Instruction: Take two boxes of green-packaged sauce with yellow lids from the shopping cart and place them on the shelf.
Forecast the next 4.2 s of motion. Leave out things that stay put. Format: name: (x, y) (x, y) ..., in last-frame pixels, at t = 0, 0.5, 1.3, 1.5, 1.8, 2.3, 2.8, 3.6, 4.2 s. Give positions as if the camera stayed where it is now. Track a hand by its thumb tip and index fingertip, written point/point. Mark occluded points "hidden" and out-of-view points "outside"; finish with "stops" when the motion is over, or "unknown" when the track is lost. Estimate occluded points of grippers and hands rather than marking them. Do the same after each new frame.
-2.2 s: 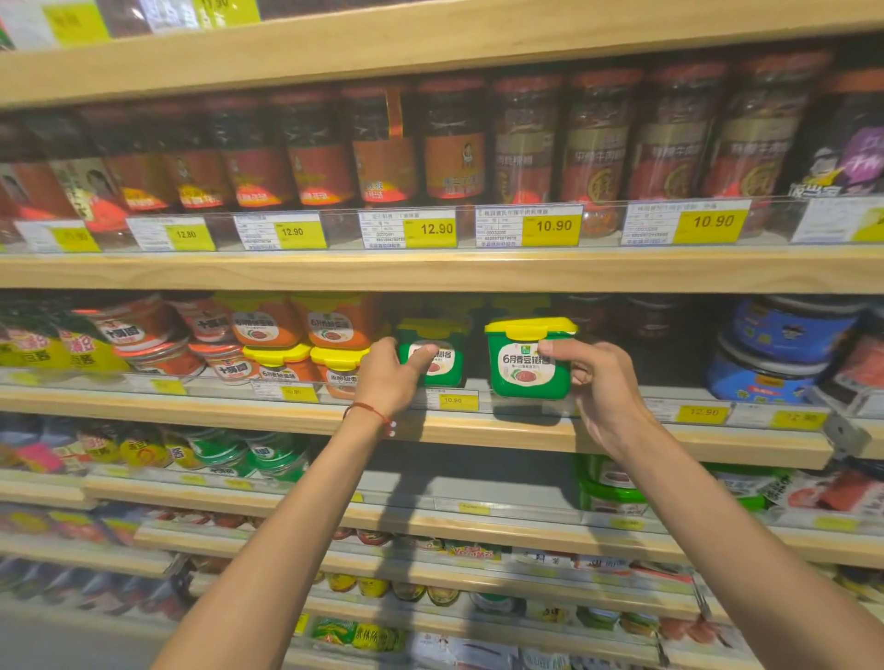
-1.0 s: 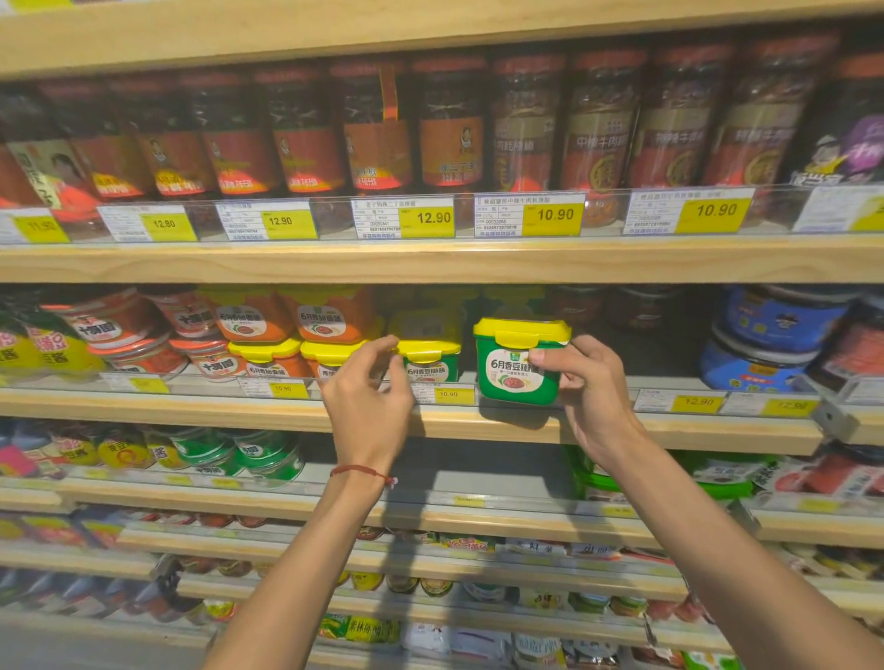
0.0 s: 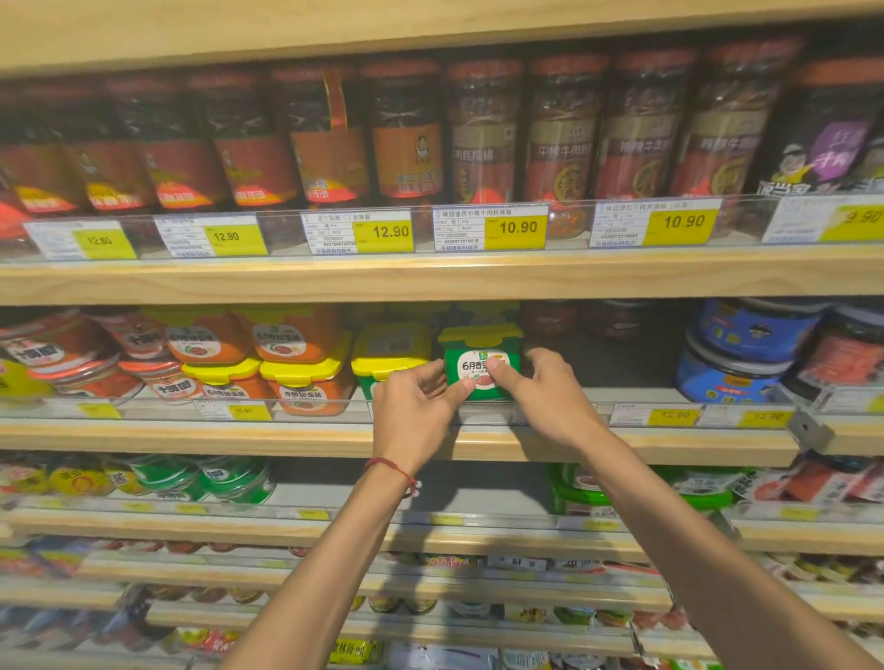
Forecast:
green sauce tub with yellow lid: (481, 361) (467, 368) (463, 374) stops
left hand: (472, 380)/(451, 358) (440, 383)/(427, 368) (480, 472)/(471, 448) (531, 543)/(525, 507) (665, 652)/(644, 606) outside outside outside outside
right hand: (492, 358)/(502, 373) (471, 374)/(493, 378) (529, 488)/(537, 457) (567, 584)/(584, 543) outside outside outside outside outside

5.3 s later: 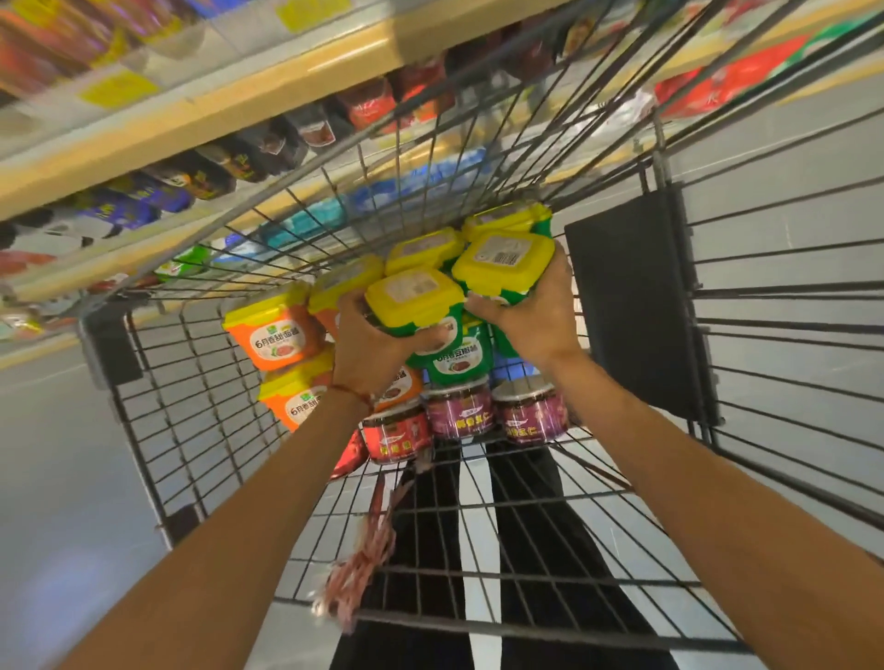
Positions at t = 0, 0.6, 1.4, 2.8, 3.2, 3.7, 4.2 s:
green sauce tub with yellow lid: (417, 314) (335, 344) outside hidden hidden hidden hidden
green sauce tub with yellow lid: (503, 272) (458, 329) outside hidden hidden hidden hidden
left hand: (442, 334)/(391, 292) (357, 377)/(303, 328) outside unknown
right hand: (460, 297)/(525, 249) (412, 373)/(476, 304) unknown

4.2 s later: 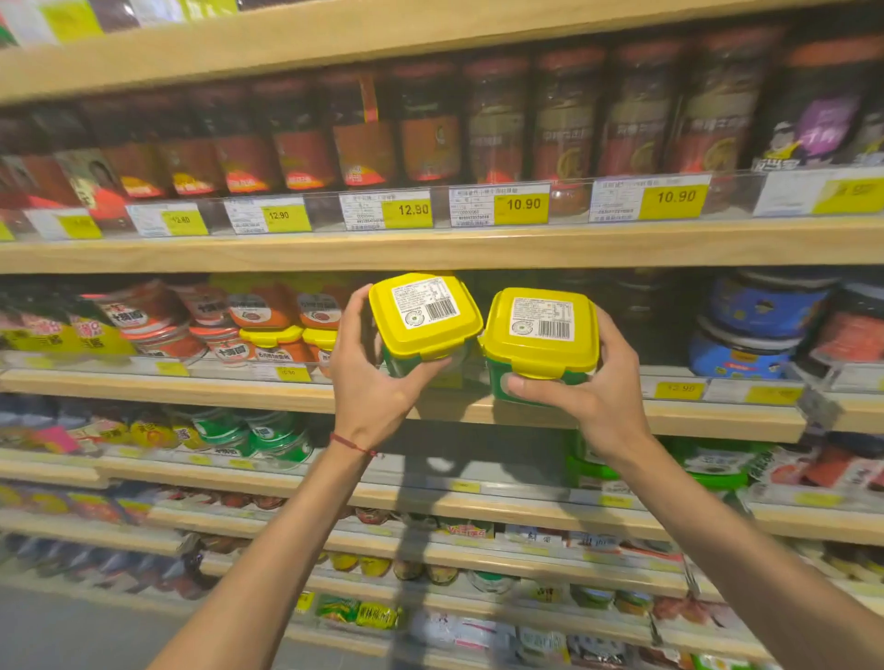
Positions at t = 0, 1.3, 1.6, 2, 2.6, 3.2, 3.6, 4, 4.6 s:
green sauce tub with yellow lid: (424, 323) (410, 302) (407, 300) stops
green sauce tub with yellow lid: (540, 344) (502, 332) (501, 332) (498, 333) (500, 330) (493, 312) (486, 303) stops
left hand: (446, 350)/(374, 291) (412, 289)/(379, 304) (396, 306)/(381, 317) (388, 312)/(377, 323) (474, 374)/(472, 337) (473, 340)/(454, 299) (471, 319)/(444, 296) (467, 315)/(465, 310) (517, 392)/(514, 370)
right hand: (515, 381)/(552, 309) (485, 373)/(511, 306) (486, 368)/(511, 306) (483, 368)/(507, 309) (478, 370)/(503, 305) (488, 343)/(515, 306) (523, 324)/(521, 303) (513, 330)/(515, 301) (574, 387)/(574, 366)

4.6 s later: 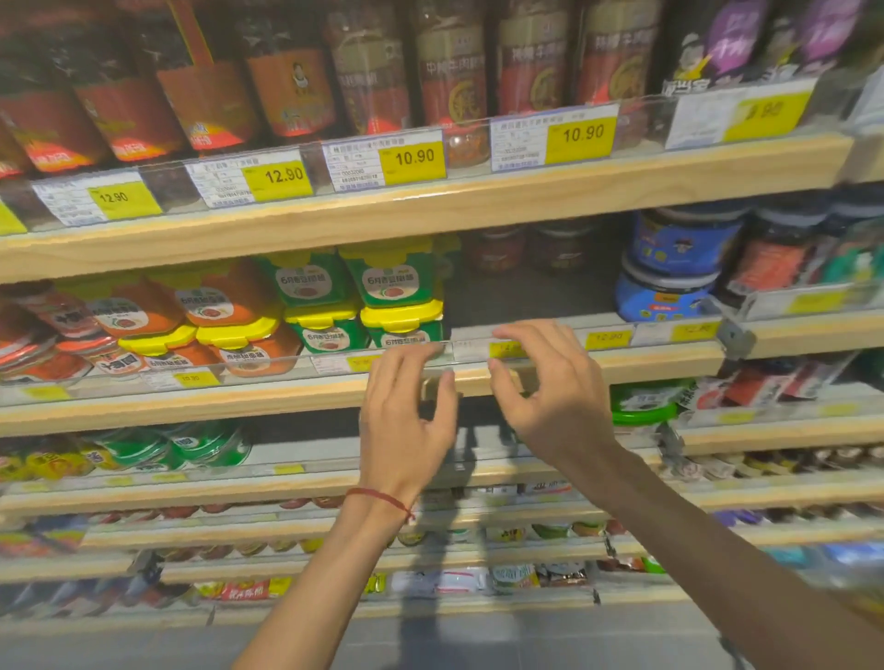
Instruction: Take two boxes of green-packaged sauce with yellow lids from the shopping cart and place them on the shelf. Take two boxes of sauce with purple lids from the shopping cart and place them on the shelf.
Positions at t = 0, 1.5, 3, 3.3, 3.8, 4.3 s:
left hand: (443, 371)/(438, 347) outside outside outside outside outside
right hand: (501, 358)/(500, 335) outside outside outside outside outside

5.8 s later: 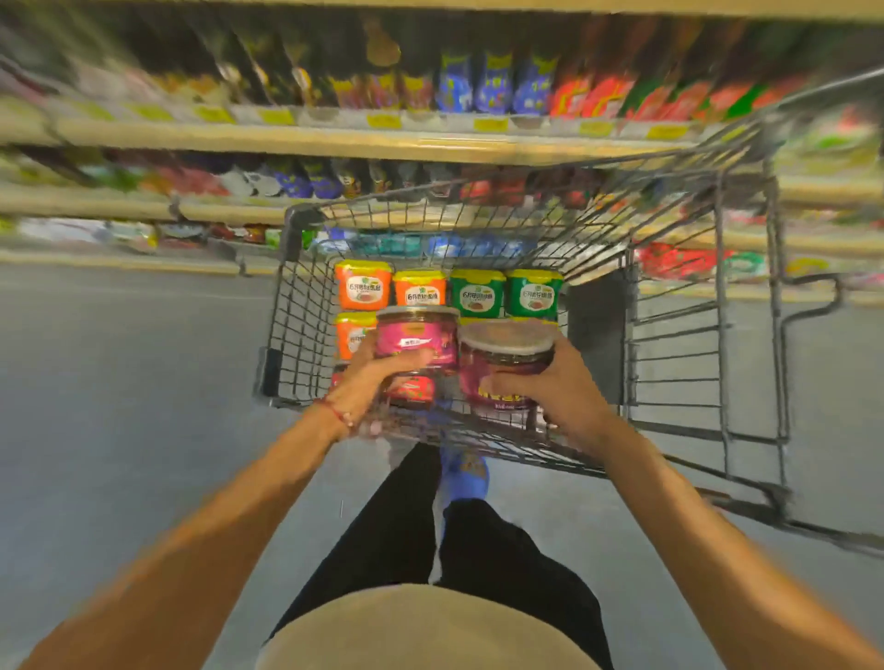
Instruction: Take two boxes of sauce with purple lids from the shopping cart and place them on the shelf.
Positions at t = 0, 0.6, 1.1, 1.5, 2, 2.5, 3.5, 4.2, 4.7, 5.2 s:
purple sauce jar: (417, 338) (48, 370) outside outside outside outside outside outside hidden hidden
purple sauce jar: (506, 362) (223, 336) outside outside outside outside hidden hidden hidden hidden
left hand: (437, 363)/(423, 334) (57, 418)/(81, 322) outside outside outside outside outside outside unknown
right hand: (489, 400)/(508, 341) (222, 398)/(245, 252) outside outside outside outside unknown

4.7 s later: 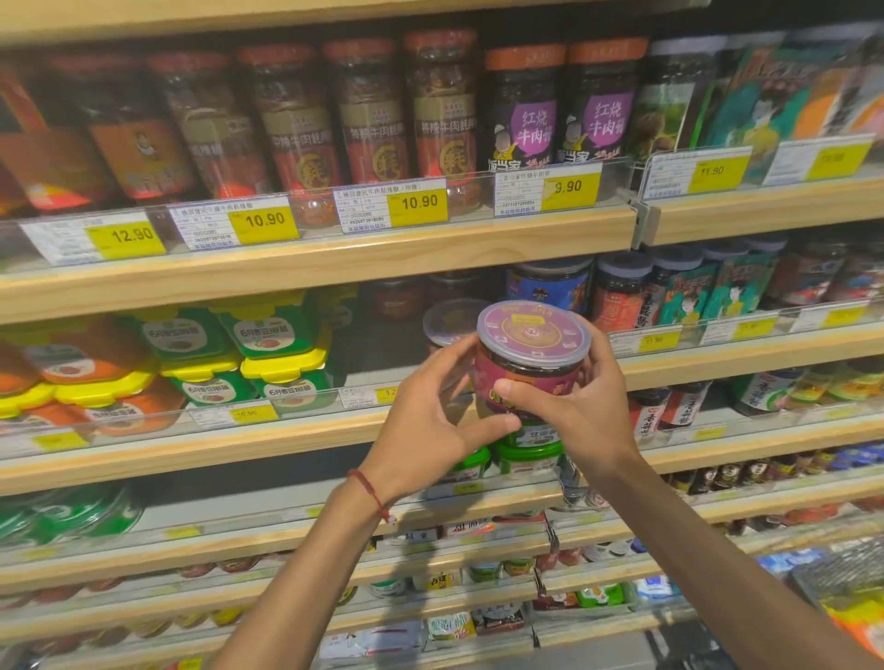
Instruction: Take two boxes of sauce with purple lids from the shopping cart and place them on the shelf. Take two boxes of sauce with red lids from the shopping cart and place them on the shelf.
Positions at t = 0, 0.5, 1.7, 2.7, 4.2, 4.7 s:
purple sauce jar: (532, 356) (503, 332) (463, 309) (462, 302) hidden hidden
left hand: (515, 424)/(489, 339) (485, 381)/(448, 309) (462, 326)/(442, 308) (551, 455)/(542, 422) outside outside
right hand: (493, 396)/(547, 318) (502, 395)/(524, 297) (509, 355)/(508, 299) (583, 447)/(589, 427) outside outside

